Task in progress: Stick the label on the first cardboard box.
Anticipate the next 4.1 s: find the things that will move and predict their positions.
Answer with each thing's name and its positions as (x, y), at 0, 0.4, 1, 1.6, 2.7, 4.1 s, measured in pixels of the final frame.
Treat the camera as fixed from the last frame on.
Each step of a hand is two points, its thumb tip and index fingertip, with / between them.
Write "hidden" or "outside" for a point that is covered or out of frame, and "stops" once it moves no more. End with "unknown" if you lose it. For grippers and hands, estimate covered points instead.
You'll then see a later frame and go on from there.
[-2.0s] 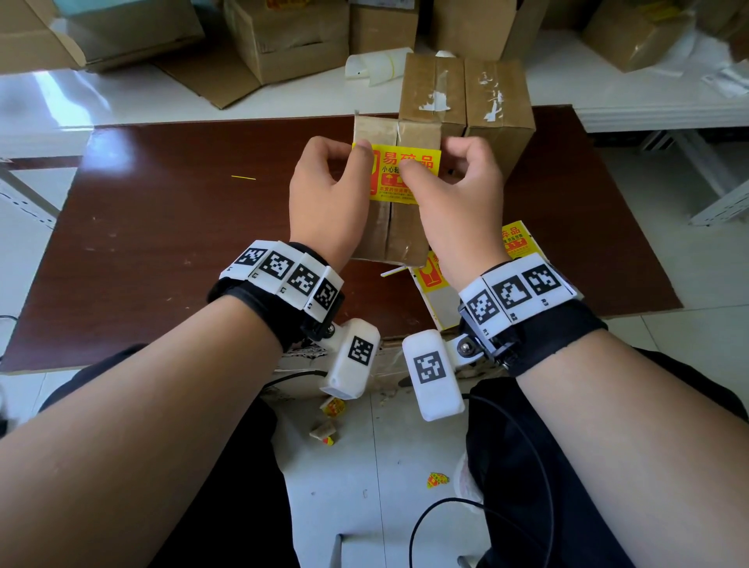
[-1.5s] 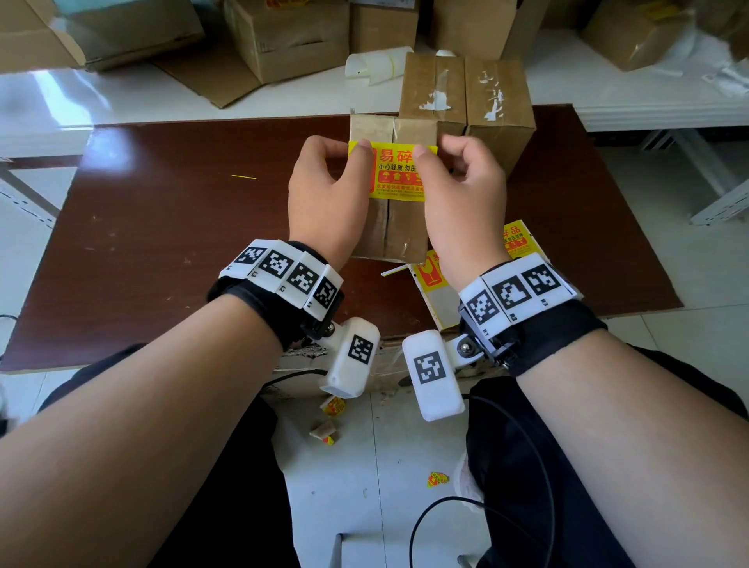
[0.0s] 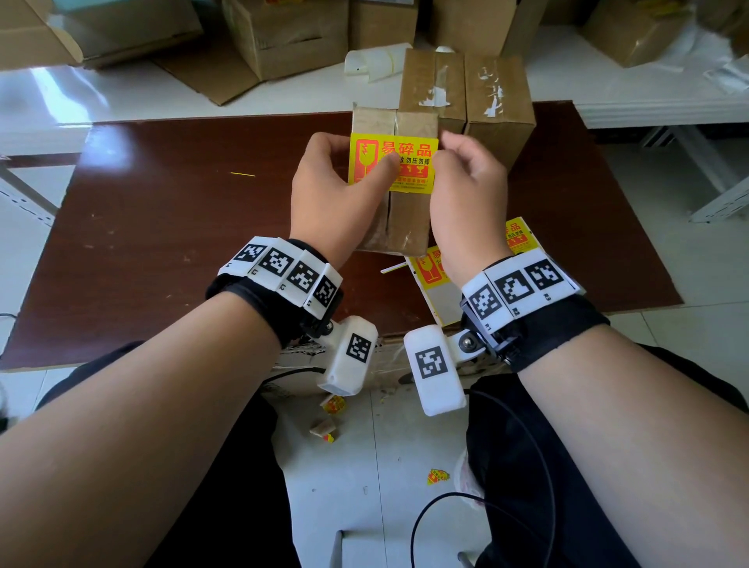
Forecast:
taped cardboard box: (394, 190) (396, 189) (390, 183) (385, 179) (396, 185) (369, 193)
yellow fragile label: (393, 163) (396, 161) (389, 153) (384, 152) (390, 160) (367, 153)
left hand: (390, 150)/(360, 150) (379, 161)/(364, 152) (358, 157)/(366, 146) (372, 155)/(368, 140) (397, 155)/(372, 141) (328, 144)/(343, 165)
right hand: (443, 153)/(441, 131) (402, 145)/(424, 137) (407, 179)/(401, 142) (428, 167)/(411, 135) (433, 141)/(441, 127) (402, 123)/(379, 145)

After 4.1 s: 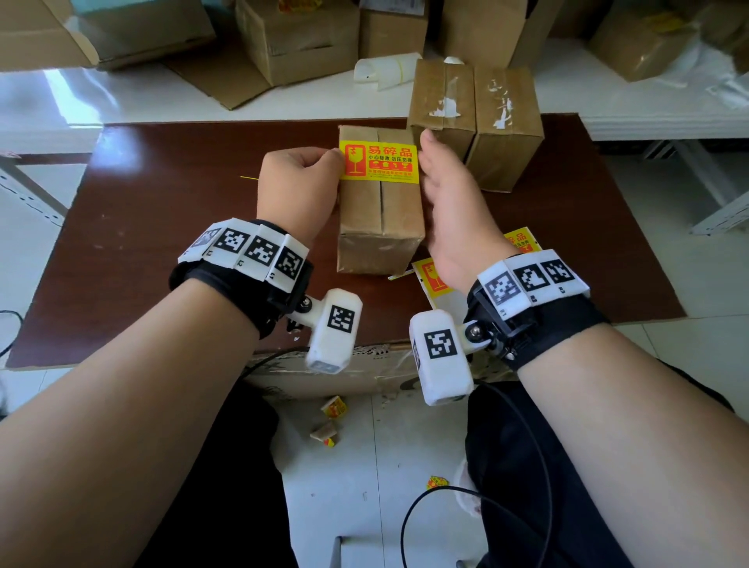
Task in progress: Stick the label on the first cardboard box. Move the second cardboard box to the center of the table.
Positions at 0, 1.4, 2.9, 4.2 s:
taped cardboard box: (380, 201) (317, 162) (287, 166) (287, 166)
yellow fragile label: (379, 162) (321, 113) (284, 124) (284, 124)
left hand: (341, 152)/(354, 173) (252, 108)/(287, 129) (434, 152)/(438, 183) (450, 218)/(445, 222)
right hand: (415, 134)/(391, 154) (385, 97)/(359, 129) (493, 144)/(456, 185) (479, 175)/(448, 219)

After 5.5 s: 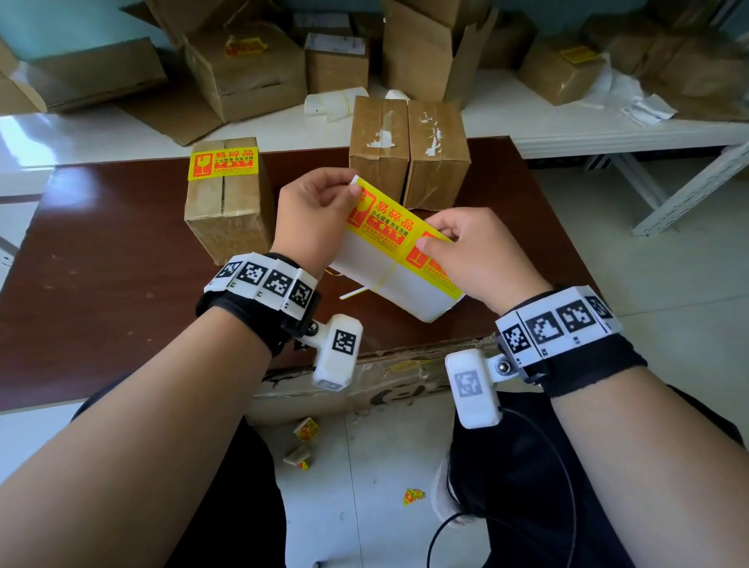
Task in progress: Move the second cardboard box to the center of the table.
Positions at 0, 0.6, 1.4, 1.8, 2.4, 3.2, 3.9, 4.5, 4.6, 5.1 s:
cardboard box with white torn patch: (379, 144) (379, 144) (379, 144) (379, 144) (379, 144) (379, 144) (364, 145) (359, 155) (355, 156) (346, 204)
sticker backing sheet: (398, 252) (398, 233) (406, 253) (404, 260) (429, 266) (404, 249) stops
yellow fragile label: (382, 219) (387, 192) (404, 200) (413, 212) (415, 232) stops
left hand: (352, 189)/(355, 182) (363, 198)/(356, 179) (398, 221)/(401, 214) (396, 220)/(399, 216) (386, 204)/(391, 209) (342, 152)/(345, 149) (335, 142)/(340, 145) (329, 153)/(339, 159) (330, 155)/(339, 159) (327, 195)/(333, 207)
right hand: (422, 237)/(413, 240) (418, 220)/(411, 232) (412, 217)/(404, 227) (407, 220)/(401, 229) (435, 234)/(429, 230) (399, 182)/(402, 162) (386, 166)/(410, 151) (379, 159)/(375, 156) (376, 161)/(372, 157) (367, 194)/(365, 199)

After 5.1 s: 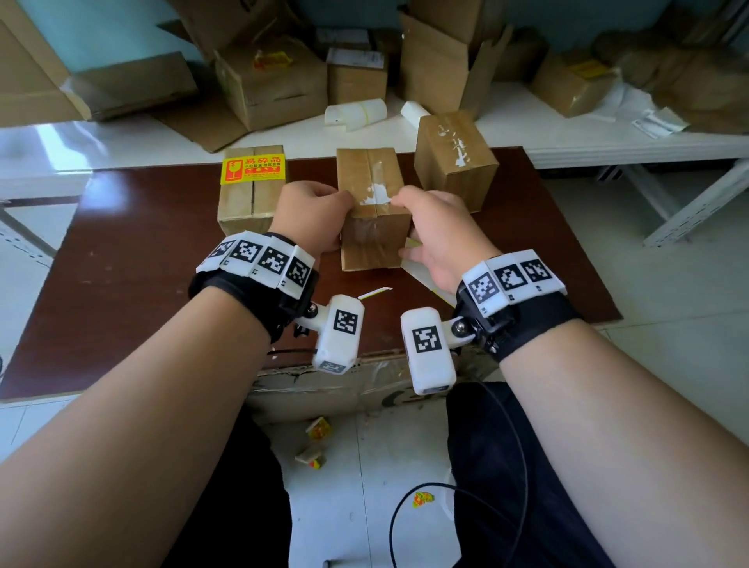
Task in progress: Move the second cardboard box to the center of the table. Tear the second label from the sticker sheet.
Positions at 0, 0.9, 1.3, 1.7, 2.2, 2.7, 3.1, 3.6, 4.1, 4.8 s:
cardboard box with white torn patch: (372, 207) (389, 212) stops
sticker backing sheet: (421, 272) (421, 272) (421, 272) (421, 272) (468, 272) (461, 281) (465, 280) (473, 259) (463, 264) (455, 257)
yellow fragile label: (427, 237) (427, 237) (427, 237) (427, 237) (445, 242) (444, 247) (447, 244) (466, 216) (457, 225) (448, 214)
left hand: (351, 200)/(356, 211) (405, 159)/(416, 145) (463, 222)/(466, 237) (449, 250)/(448, 254) (440, 250)/(439, 260) (444, 256)/(439, 248) (445, 257)/(449, 262) (448, 219)/(457, 212) (435, 225)/(438, 200) (445, 219)/(437, 196)
right hand: (389, 199)/(387, 204) (445, 208)/(444, 217) (472, 220)/(473, 234) (469, 229)/(470, 237) (473, 228)/(472, 232) (471, 231)/(470, 232) (459, 250)/(462, 233) (472, 226)/(474, 208) (461, 222)/(461, 216) (454, 206)/(451, 200)

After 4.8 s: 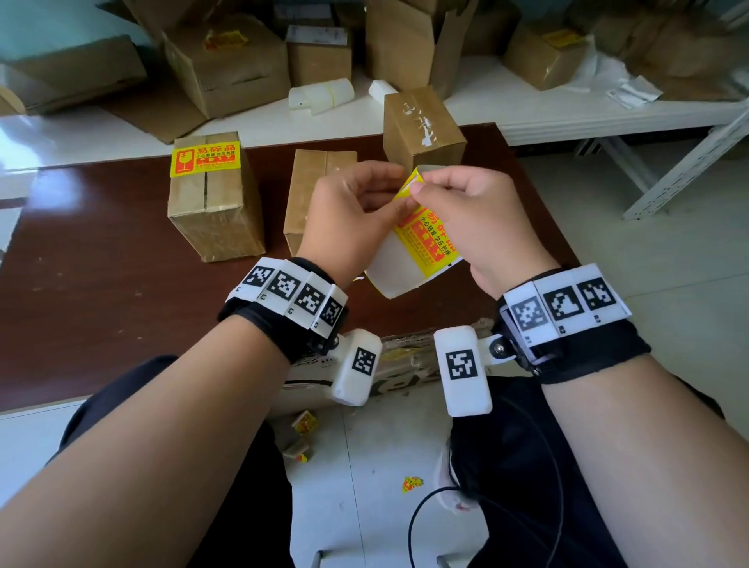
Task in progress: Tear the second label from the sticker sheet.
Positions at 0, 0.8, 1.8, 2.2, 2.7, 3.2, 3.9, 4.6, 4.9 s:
sticker backing sheet: (412, 242) (410, 250) (420, 246) (418, 245) (419, 238) (410, 239) (407, 228) (412, 227) (414, 234)
yellow fragile label: (411, 197) (411, 218) (417, 214) (416, 212) (416, 209) (410, 207) (410, 187) (413, 179) (419, 185)
left hand: (407, 203)/(399, 179) (401, 196)/(407, 197) (401, 193)/(408, 197) (402, 190)/(408, 195) (400, 186)/(406, 193) (397, 184)/(402, 191) (390, 183)/(396, 189) (393, 187)/(398, 194) (400, 191)/(404, 198)
right hand: (416, 188)/(412, 181) (418, 191)/(413, 189) (421, 194)/(414, 194) (420, 192)/(411, 200) (425, 191)/(415, 196) (423, 194)/(414, 199) (425, 195)/(416, 202) (428, 204)/(421, 217) (413, 197)/(416, 216)

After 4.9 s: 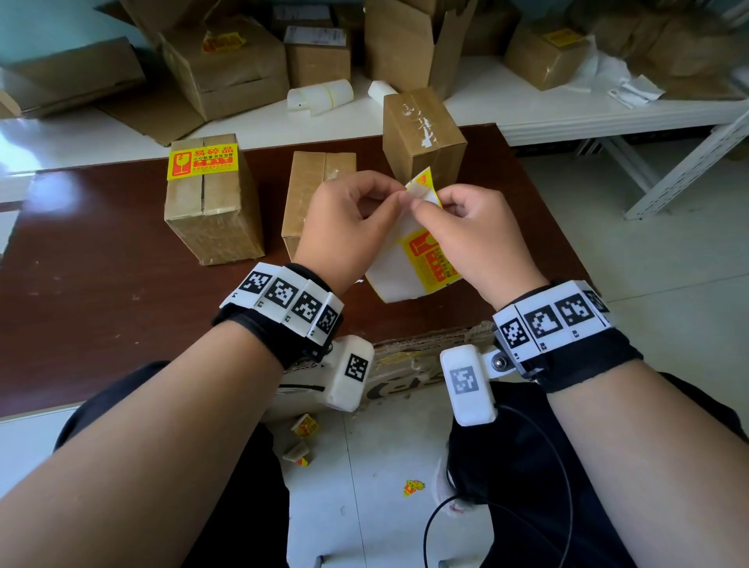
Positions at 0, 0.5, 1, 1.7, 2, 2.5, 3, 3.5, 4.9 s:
sticker backing sheet: (413, 241) (408, 233) (410, 229) (408, 228) (408, 229) (407, 228) (408, 228) (409, 228) (407, 221)
yellow fragile label: (419, 187) (415, 186) (414, 182) (404, 180) (402, 177) (396, 173) (385, 168) (374, 165) (357, 149)
left hand: (400, 193)/(404, 200) (396, 191)/(402, 197) (394, 188)/(398, 194) (377, 172)/(383, 174) (370, 166)/(376, 170) (362, 162)/(366, 166) (347, 157)/(354, 160) (337, 152)/(345, 157) (311, 142)/(318, 147)
right hand: (412, 199)/(416, 218) (421, 207)/(423, 222) (425, 209)/(424, 223) (428, 211)/(432, 228) (428, 210)/(437, 231) (429, 210)/(439, 231) (432, 213)/(443, 232) (432, 213)/(440, 231) (434, 205)/(450, 228)

